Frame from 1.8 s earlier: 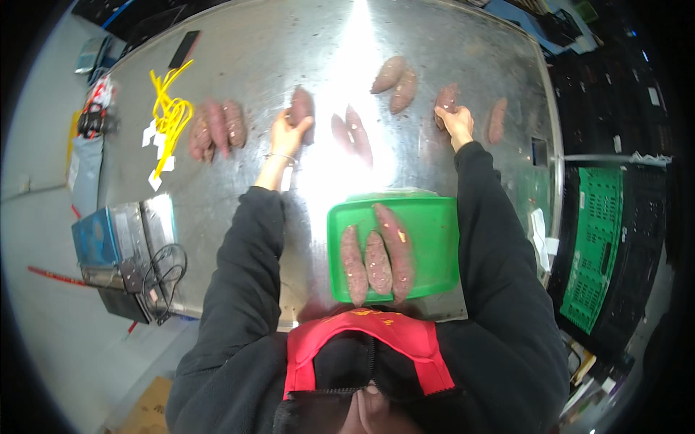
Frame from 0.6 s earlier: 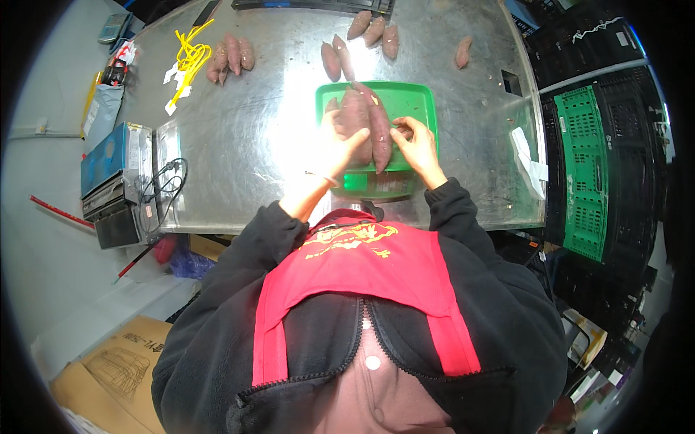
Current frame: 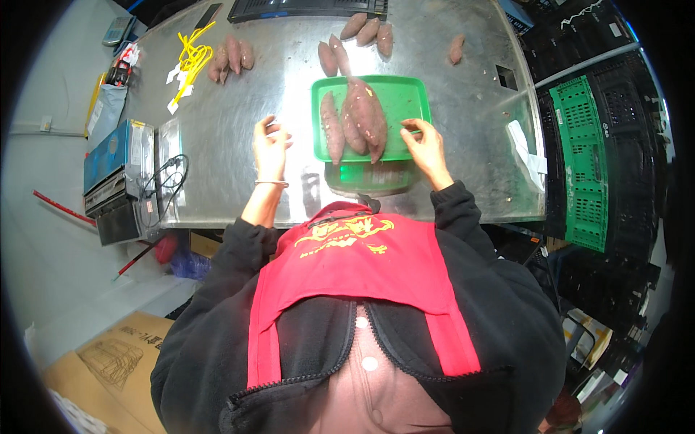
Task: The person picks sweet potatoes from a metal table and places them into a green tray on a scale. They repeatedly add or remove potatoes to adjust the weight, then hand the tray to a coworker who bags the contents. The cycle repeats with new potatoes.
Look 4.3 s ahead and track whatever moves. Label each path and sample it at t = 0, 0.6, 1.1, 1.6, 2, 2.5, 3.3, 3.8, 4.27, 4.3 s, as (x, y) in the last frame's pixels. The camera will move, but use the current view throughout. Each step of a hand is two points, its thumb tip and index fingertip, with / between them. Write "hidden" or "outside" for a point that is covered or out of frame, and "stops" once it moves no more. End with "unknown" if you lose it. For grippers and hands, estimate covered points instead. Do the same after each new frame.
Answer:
tapered sweet potato: (384, 39) (384, 39) (384, 39) (384, 39) (390, 45) (388, 37) (330, 128) stops
long scuffed sweet potato: (331, 127) (331, 127) (331, 127) (331, 120) (330, 120) (329, 122) (314, 138) (269, 147) (254, 155) (254, 155)
left hand: (285, 127)/(272, 117) (273, 153)/(270, 147) (329, 151)/(320, 135) (346, 157)/(321, 133) (348, 159)/(320, 135) (342, 154)/(320, 133) (321, 162)/(306, 139) (280, 153)/(266, 144) (264, 157)/(250, 152) (264, 158)/(250, 152)
right hand: (402, 132)/(404, 123) (411, 137)/(414, 130) (407, 132)/(409, 128) (401, 71)/(404, 68) (386, 58)/(400, 60) (390, 49)/(390, 54) (335, 155)/(350, 137) (424, 147)/(428, 137) (452, 149)/(454, 142) (451, 148)/(454, 142)

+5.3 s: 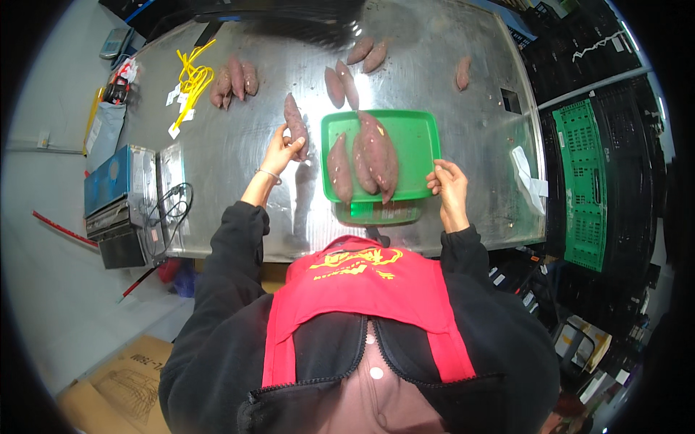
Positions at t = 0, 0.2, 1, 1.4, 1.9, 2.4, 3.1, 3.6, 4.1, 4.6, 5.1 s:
plump sweet potato: (375, 152) (375, 152) (375, 152) (375, 152) (375, 152) (375, 152) (375, 152) (397, 133) (437, 94) stops
thin sweet potato: (463, 73) (463, 73) (465, 76) (464, 89) (465, 131) (465, 128) stops
long scuffed sweet potato: (295, 127) (302, 110) (317, 93) (317, 93) (317, 93) (317, 93) (317, 93) (317, 93) (317, 93) (316, 92) (315, 104)
long slender sweet potato: (347, 84) (347, 84) (347, 84) (347, 84) (347, 84) (347, 84) (347, 84) (347, 84) (347, 84) (347, 83) (370, 87)
left hand: (302, 138)/(289, 123) (309, 121)/(295, 111) (285, 151)/(275, 140) (278, 170)/(270, 161) (286, 174)/(275, 165) (289, 172)/(279, 164) (288, 180)/(279, 161) (288, 181)/(279, 165) (310, 110)/(312, 103) (326, 108)/(307, 104) (318, 121)/(314, 115)
right hand: (437, 166)/(434, 162) (446, 155)/(444, 150) (456, 87)/(470, 93) (463, 95)/(457, 104) (461, 148)/(473, 151) (424, 93)/(432, 93) (396, 142)/(401, 127) (396, 122)/(406, 104) (431, 90)/(452, 79) (348, 93)/(358, 84) (377, 93)/(377, 90)

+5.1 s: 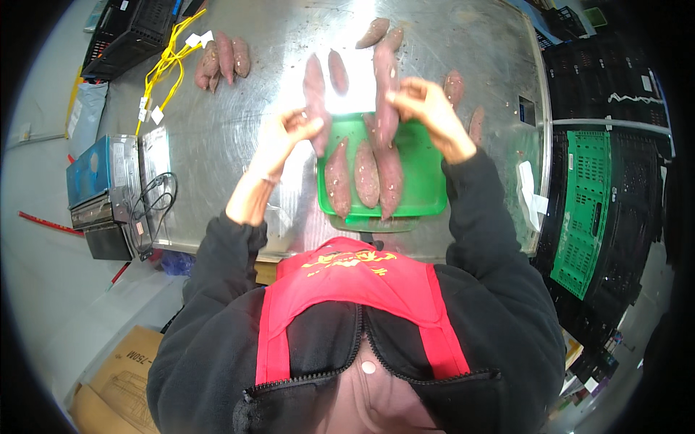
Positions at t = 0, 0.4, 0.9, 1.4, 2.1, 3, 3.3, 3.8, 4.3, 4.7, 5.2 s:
tapered sweet potato: (338, 179) (338, 179) (338, 179) (338, 179) (338, 179) (338, 179) (338, 179) (319, 175) (269, 180) (271, 185) (273, 193)
long scuffed sweet potato: (316, 103) (351, 167) (351, 174) (351, 174) (348, 166) (462, 146) (435, 162) (349, 170) (337, 163) (341, 186) (341, 186)
smooth purple sweet potato: (338, 72) (338, 72) (338, 72) (338, 72) (338, 72) (338, 72) (338, 72) (338, 72) (338, 72) (337, 70) (336, 140)
long slender sweet potato: (386, 94) (371, 163) (376, 160) stops
left hand: (318, 124)/(314, 111) (360, 189)/(331, 161) (272, 186)/(269, 172) (268, 191)/(268, 181) (352, 184)/(329, 153) (299, 160)/(289, 143) (319, 174)/(306, 158) (326, 179)/(296, 153) (272, 171)/(243, 157) (347, 80)/(323, 75) (337, 150)/(325, 133)
right hand: (392, 100)/(390, 93) (367, 175)/(385, 153) (448, 170)/(453, 163) (449, 175)/(452, 171) (416, 185)/(420, 180) (459, 154)/(457, 148) (434, 170)/(434, 157) (348, 183)/(363, 145) (335, 189)/(332, 159) (382, 173)/(386, 157) (421, 183)/(425, 169)

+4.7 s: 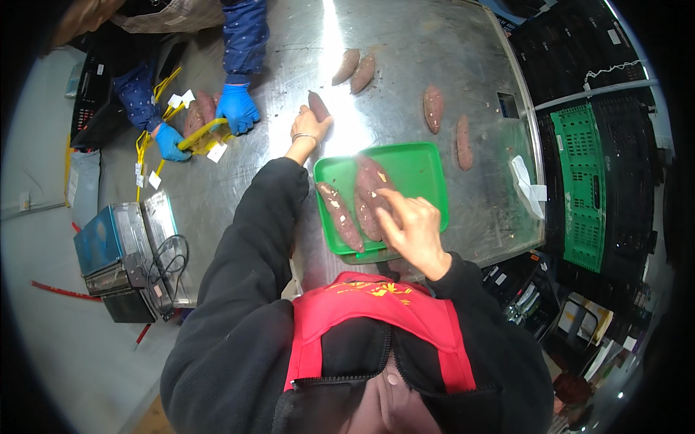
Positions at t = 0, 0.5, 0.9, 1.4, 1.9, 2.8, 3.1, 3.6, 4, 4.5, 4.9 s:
smooth purple sweet potato: (319, 110) (333, 185) (350, 212) (350, 208) (350, 208) (336, 208) (330, 214) (349, 215) (354, 213) (350, 212) (319, 223)
long slender sweet potato: (374, 190) (374, 190) (374, 190) (374, 190) (374, 190) (378, 197) (384, 199) (369, 206) (379, 199) (410, 182) (404, 189)
left hand: (330, 117)/(306, 117) (335, 194)/(321, 178) (340, 218)/(319, 199) (245, 244)/(238, 236) (312, 229)/(311, 219) (332, 224)/(334, 211) (323, 236)/(330, 217) (355, 235)/(334, 212) (361, 237)/(337, 213) (359, 220)/(331, 199) (329, 234)/(307, 216)
right hand: (381, 209)/(382, 193) (420, 207)/(422, 193) (421, 215)/(422, 201) (443, 209)/(446, 196) (418, 216)/(419, 202) (392, 224)/(391, 205) (401, 225)/(394, 208) (377, 239)/(389, 215) (390, 228)/(392, 209) (413, 210)/(426, 191) (407, 216)/(419, 195)

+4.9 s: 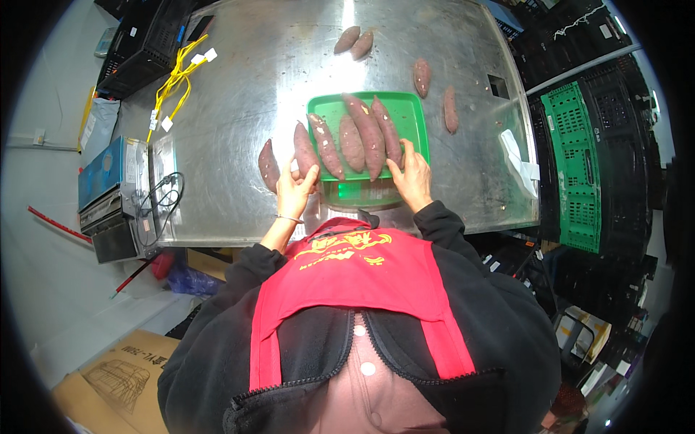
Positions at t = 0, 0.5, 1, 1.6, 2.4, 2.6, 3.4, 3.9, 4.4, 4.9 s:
thin sweet potato: (451, 110) (451, 110) (451, 110) (451, 110) (451, 110) (451, 110) (451, 110) (452, 112) (473, 113) (481, 164)
smooth purple sweet potato: (305, 151) (317, 147) stops
left hand: (314, 167)/(297, 153) (326, 164)/(305, 145) (319, 167)/(297, 146) (253, 199)/(232, 182) (269, 198)/(245, 175) (271, 201)/(243, 181) (257, 197)/(233, 186) (254, 172)/(234, 160) (261, 167)/(243, 153) (267, 170)/(248, 157)
right hand: (391, 161)/(403, 141) (394, 164)/(404, 144) (402, 163)/(414, 146) (421, 196)/(437, 176) (418, 200)/(430, 177) (421, 202)/(432, 176) (442, 159)/(457, 150) (450, 123)/(452, 125) (472, 141)/(466, 131) (476, 182)/(475, 177)

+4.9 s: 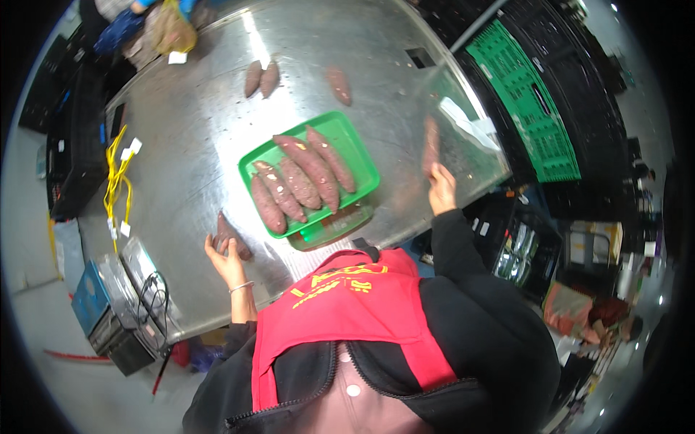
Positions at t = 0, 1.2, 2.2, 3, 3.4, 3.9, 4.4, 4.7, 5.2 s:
plump sweet potato: (339, 86) (339, 86) (339, 86) (339, 86) (339, 86) (344, 87) (390, 153) (394, 167) (393, 168)
thin sweet potato: (431, 146) (454, 169) stops
small brownish sweet potato: (253, 78) (253, 78) (253, 78) (253, 78) (253, 78) (198, 123) (196, 249) (201, 249) (197, 259)
small brownish sweet potato: (269, 78) (269, 78) (269, 78) (269, 78) (272, 75) (210, 121) (208, 242) (213, 240) (210, 246)
left hand: (230, 241)/(208, 235) (211, 251)/(196, 244) (203, 255)/(194, 250) (260, 98)/(246, 80) (282, 89)/(256, 62) (222, 133)/(188, 119) (222, 245)/(185, 246) (227, 243)/(189, 243) (246, 166)/(233, 153)
right hand: (433, 165)/(430, 160) (393, 189)/(394, 168) (396, 186)/(396, 166) (396, 185)/(400, 168) (366, 112)/(373, 97) (341, 92)/(356, 85) (392, 153)/(392, 154) (391, 176)/(404, 165) (391, 181)/(406, 165)

